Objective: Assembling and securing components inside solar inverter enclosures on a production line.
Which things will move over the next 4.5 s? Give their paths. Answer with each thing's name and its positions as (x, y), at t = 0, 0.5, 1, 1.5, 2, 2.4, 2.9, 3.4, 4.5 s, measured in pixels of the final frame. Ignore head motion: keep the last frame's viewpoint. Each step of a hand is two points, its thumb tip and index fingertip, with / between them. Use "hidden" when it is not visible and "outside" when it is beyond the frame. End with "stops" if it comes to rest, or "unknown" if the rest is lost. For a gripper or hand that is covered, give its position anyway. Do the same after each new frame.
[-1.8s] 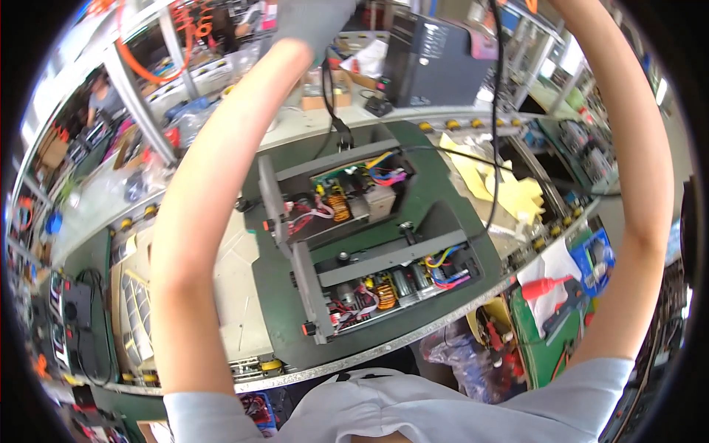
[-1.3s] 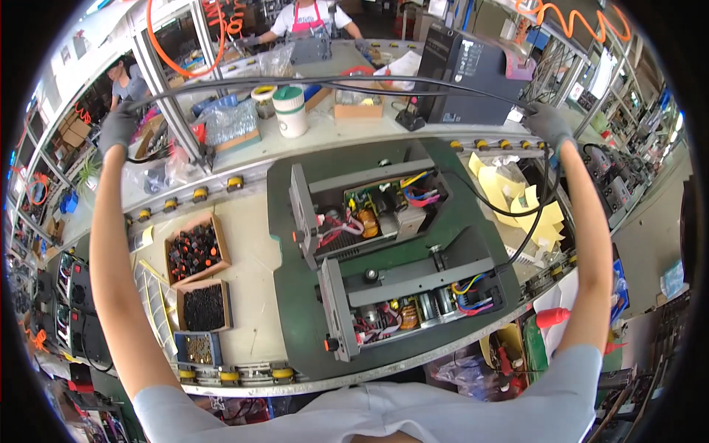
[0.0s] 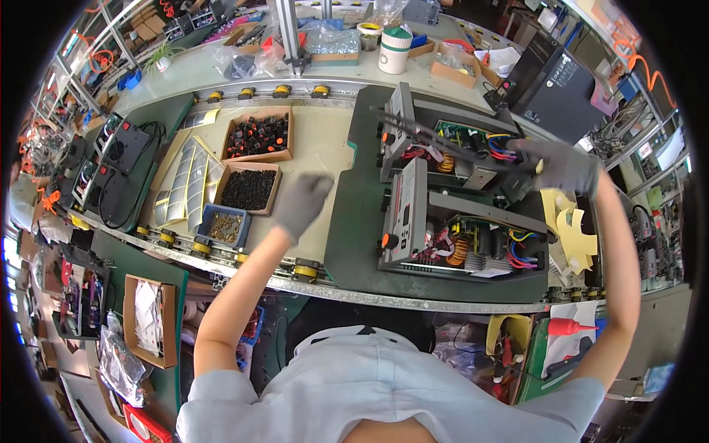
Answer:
green conveyor pallet: (443, 197) (467, 191) (579, 224) (595, 216) stops
open gray inverter enclosure: (454, 150) (481, 146) (590, 204) (612, 210) stops
open gray inverter enclosure: (460, 233) (502, 232) (597, 264) (622, 256) stops
green conveyor pallet: (142, 155) (142, 155) (142, 155) (137, 149) (173, 156) (200, 152) (188, 165) (220, 174) (345, 195)
open gray inverter with white module: (100, 186) (100, 186) (100, 186) (109, 184) (123, 182) (142, 183) (129, 189) (151, 197) (387, 227)
open gray inverter with white module: (120, 142) (120, 142) (120, 142) (133, 139) (151, 137) (176, 130) (165, 132) (185, 133) (400, 130)
black power cord with plug: (153, 131) (153, 131) (153, 131) (174, 127) (195, 124) (220, 119) (212, 122) (246, 122) (287, 160)
white sticker strip: (552, 262) (552, 262) (552, 262) (552, 262) (552, 262) (542, 250) (538, 239) (524, 224) (524, 224)
left hand: (328, 185)/(329, 181) (404, 219)/(396, 223) (190, 151)/(184, 147) (129, 209)/(124, 202) (182, 209)/(173, 212) (214, 219)/(205, 211) (206, 222)/(194, 202) (241, 226)/(228, 206) (353, 274)/(366, 224)
right hand: (535, 174)/(514, 138) (431, 309)/(426, 299) (550, 272)/(553, 262) (484, 244)/(486, 239) (412, 222)/(411, 216) (548, 252)/(551, 247) (511, 206)/(520, 195) (389, 196)/(386, 186) (493, 220)/(493, 216)

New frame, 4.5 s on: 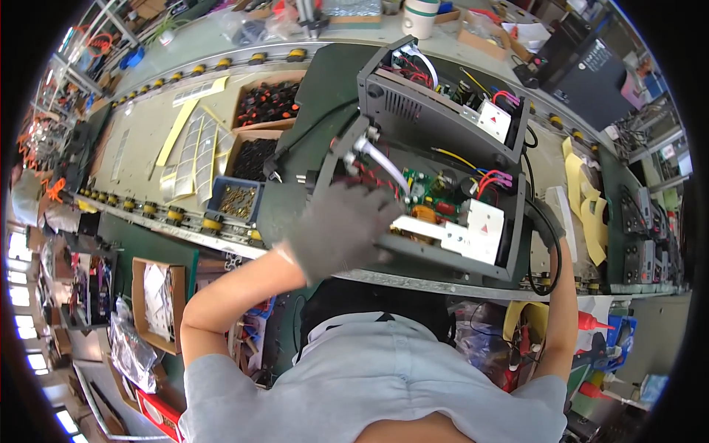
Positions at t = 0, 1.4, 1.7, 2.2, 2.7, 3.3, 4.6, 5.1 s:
open gray inverter with white module: (427, 210) (442, 240) stops
open gray inverter with white module: (443, 100) (433, 111) (438, 110) (438, 109) (461, 98) stops
black power cord with plug: (310, 127) (363, 56) (353, 63) stops
yellow sheet of silver labels: (203, 161) (203, 161) (203, 161) (180, 180) (210, 129) (205, 216) (334, 183) (357, 168)
silver sticker label: hidden hidden hidden hidden hidden (265, 88) (456, 86) (421, 105)
left hand: (382, 257)/(400, 203) (367, 66)/(372, 57) (236, 115)/(239, 108) (220, 163)/(193, 166) (230, 146)/(226, 119) (295, 156)/(296, 121) (407, 77)/(409, 135) (421, 89)/(427, 116)
right hand: (524, 204)/(524, 199) (463, 153)/(460, 131) (472, 136)/(472, 116) (474, 125)/(474, 106) (450, 83)/(452, 59) (300, 103)/(287, 42) (478, 82)/(484, 66) (442, 118)/(452, 70)

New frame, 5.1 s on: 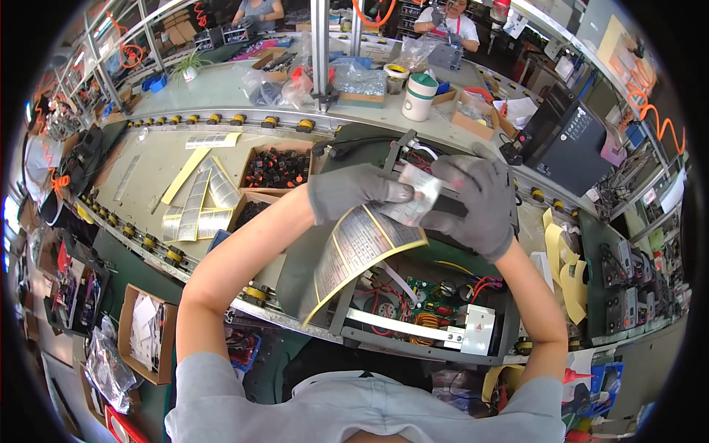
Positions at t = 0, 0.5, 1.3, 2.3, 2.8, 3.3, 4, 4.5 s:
open gray inverter with white module: (449, 183) (440, 201) (459, 179) (458, 179) (457, 179) (458, 178) (459, 178) (457, 172)
yellow sheet of silver labels: (357, 249) (357, 93) (425, 127) (429, 130) (427, 129) (447, 133) (450, 133) (452, 118)
silver sticker label: (412, 196) (516, 162) (463, 204) (458, 191) stops
left hand: (413, 183)/(417, 204) (405, 156)/(387, 146) (471, 170)/(451, 163) (473, 164)/(450, 158) (474, 166)/(452, 159) (452, 195)/(455, 163) (443, 194)/(449, 167) (356, 120)/(341, 78)
right hand: (428, 208)/(439, 167) (516, 178)/(509, 169) (458, 217)/(463, 212) (460, 198)/(467, 197) (460, 196)/(468, 197) (461, 196)/(468, 196) (497, 206)/(494, 198) (466, 200)/(462, 200)

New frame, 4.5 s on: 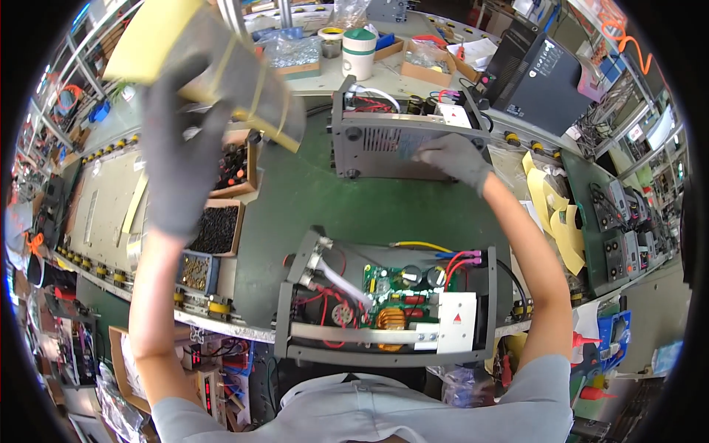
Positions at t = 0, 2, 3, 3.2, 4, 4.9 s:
yellow sheet of silver labels: (205, 61) (381, 333) (409, 281) (417, 286) stops
left hand: (229, 105)/(201, 62) (365, 342)/(369, 339) (352, 292)/(352, 283) stops
right hand: (422, 158)/(418, 158) (365, 360)/(377, 339) (395, 265)/(406, 262) (400, 263)/(413, 261) (408, 262)/(422, 262) (407, 259)/(420, 261)

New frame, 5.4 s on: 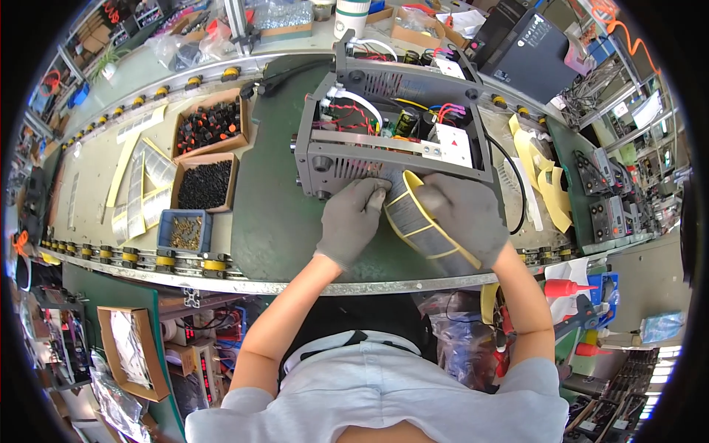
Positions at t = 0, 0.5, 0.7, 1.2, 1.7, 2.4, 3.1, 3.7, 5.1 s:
open gray inverter with white module: (393, 150) (393, 150) (388, 146) (405, 147) (416, 193) (401, 210) stops
open gray inverter with white module: (408, 75) (408, 75) (408, 75) (408, 75) (408, 75) (408, 75) (408, 75) (405, 82) (409, 124)
yellow sheet of silver labels: (427, 227) (465, 261) (365, 207) (226, 145) stops
left hand: (382, 198)/(385, 189) (442, 211)/(445, 203) (448, 223)/(459, 206) (396, 191)/(391, 162) (401, 184)/(409, 158) (374, 188)/(377, 186) (385, 192)/(399, 192) (371, 198)/(383, 196) (408, 103)/(406, 102)
right hand: (425, 196)/(427, 189) (523, 221)/(515, 213) (404, 186)/(423, 125) (316, 223)/(326, 165) (471, 215)/(457, 201) (437, 224)/(426, 216) (436, 227)/(428, 216) (446, 93)/(440, 76) (454, 120)/(429, 120)

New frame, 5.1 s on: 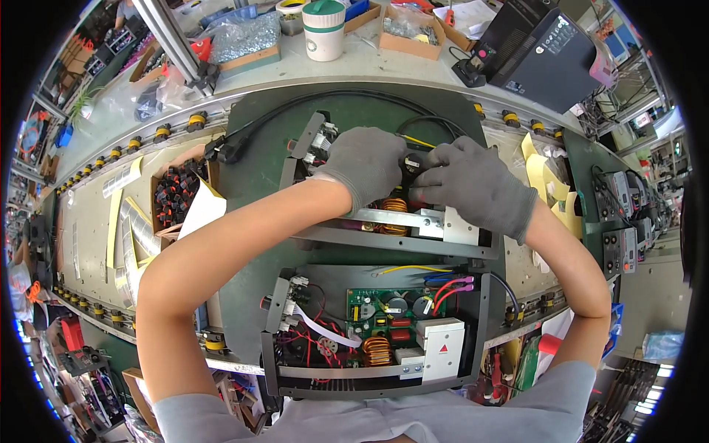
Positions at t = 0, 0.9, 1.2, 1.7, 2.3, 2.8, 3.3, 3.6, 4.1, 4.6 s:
blue hot glue gun: (570, 371) (570, 371) (570, 371) (570, 371) (615, 422) (597, 236) (566, 218) (557, 213) (563, 219) (528, 181)
left hand: (392, 169)/(390, 165) (381, 171)/(388, 170) (375, 173)/(388, 168) (392, 167)/(383, 161) (304, 193)/(301, 152) (399, 175)/(403, 170) (393, 181)/(387, 180) (385, 188)/(376, 185) (413, 188)/(397, 184) (403, 162)/(374, 163)
right hand: (450, 196)/(418, 196) (446, 174)/(422, 169) (572, 337)/(572, 323) (559, 388)/(563, 389) (589, 426)/(598, 413) (572, 295)/(583, 236) (550, 268)/(554, 220) (542, 258)/(543, 224) (545, 266)/(549, 223) (527, 230)/(534, 193)

